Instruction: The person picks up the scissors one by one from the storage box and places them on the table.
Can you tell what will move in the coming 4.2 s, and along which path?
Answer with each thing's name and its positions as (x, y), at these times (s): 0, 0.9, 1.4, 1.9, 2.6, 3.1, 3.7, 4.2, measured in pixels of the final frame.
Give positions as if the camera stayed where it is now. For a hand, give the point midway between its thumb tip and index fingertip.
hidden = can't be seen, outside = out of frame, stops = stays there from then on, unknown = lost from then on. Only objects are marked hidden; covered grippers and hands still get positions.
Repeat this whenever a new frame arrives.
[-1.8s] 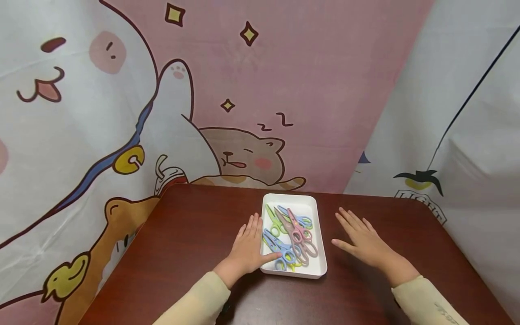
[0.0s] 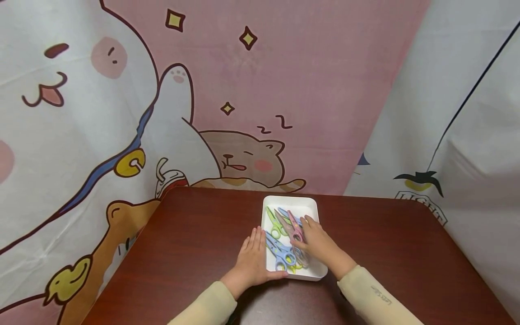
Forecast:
small pink scissors: (297, 228) (296, 228) (296, 227) (297, 225) (301, 218) (310, 217) (320, 216) (328, 216)
right hand: (302, 230) (303, 236) (303, 239) (303, 237) (308, 229) (318, 225) (328, 224) (336, 223)

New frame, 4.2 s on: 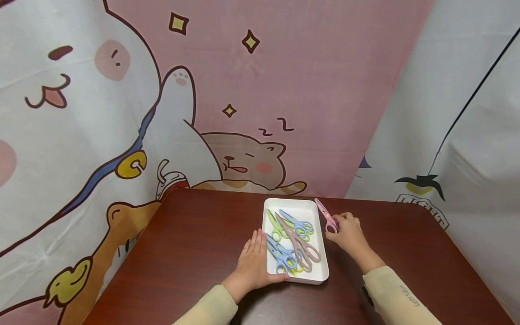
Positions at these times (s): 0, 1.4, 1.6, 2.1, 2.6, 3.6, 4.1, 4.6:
small pink scissors: (329, 218) (338, 225) stops
right hand: (337, 226) (346, 234) stops

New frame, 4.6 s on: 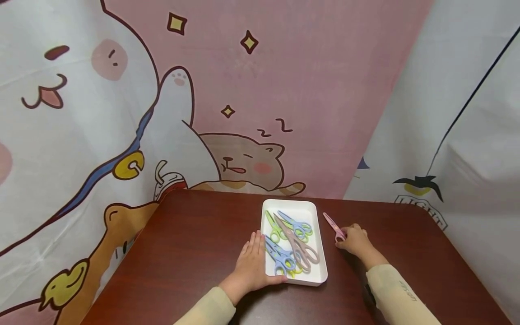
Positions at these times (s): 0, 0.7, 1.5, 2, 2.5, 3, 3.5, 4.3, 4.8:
right hand: (345, 239) (343, 233) (324, 219) (313, 220) (301, 221) (299, 221) (299, 220) (300, 228) (302, 231)

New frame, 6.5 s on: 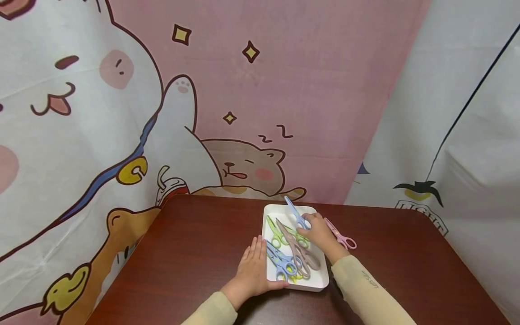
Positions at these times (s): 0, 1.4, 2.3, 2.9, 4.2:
small light blue scissors: (299, 217) (311, 215) (322, 214) (330, 214) (351, 220)
right hand: (305, 224) (319, 222) (329, 220) (337, 221) (358, 229)

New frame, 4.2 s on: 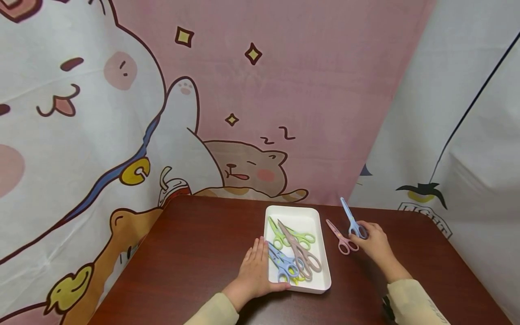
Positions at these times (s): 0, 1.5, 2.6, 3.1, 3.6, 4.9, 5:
small light blue scissors: (353, 222) (365, 231) (363, 237) stops
right hand: (360, 231) (374, 240) (374, 245) (374, 246) (373, 245) (348, 230) (345, 230)

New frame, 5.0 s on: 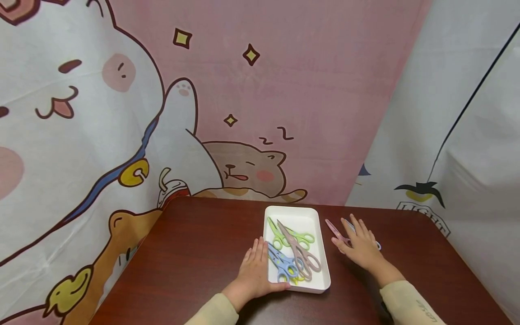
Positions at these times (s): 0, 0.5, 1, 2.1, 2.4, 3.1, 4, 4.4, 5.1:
large dusty mauve scissors: (299, 249) (299, 249) (299, 249) (298, 248) (297, 249) (295, 248) (296, 231) (297, 228) (304, 224)
right hand: (344, 230) (324, 233) (308, 246) (307, 268) (305, 267) (304, 265) (306, 246) (306, 243) (313, 238)

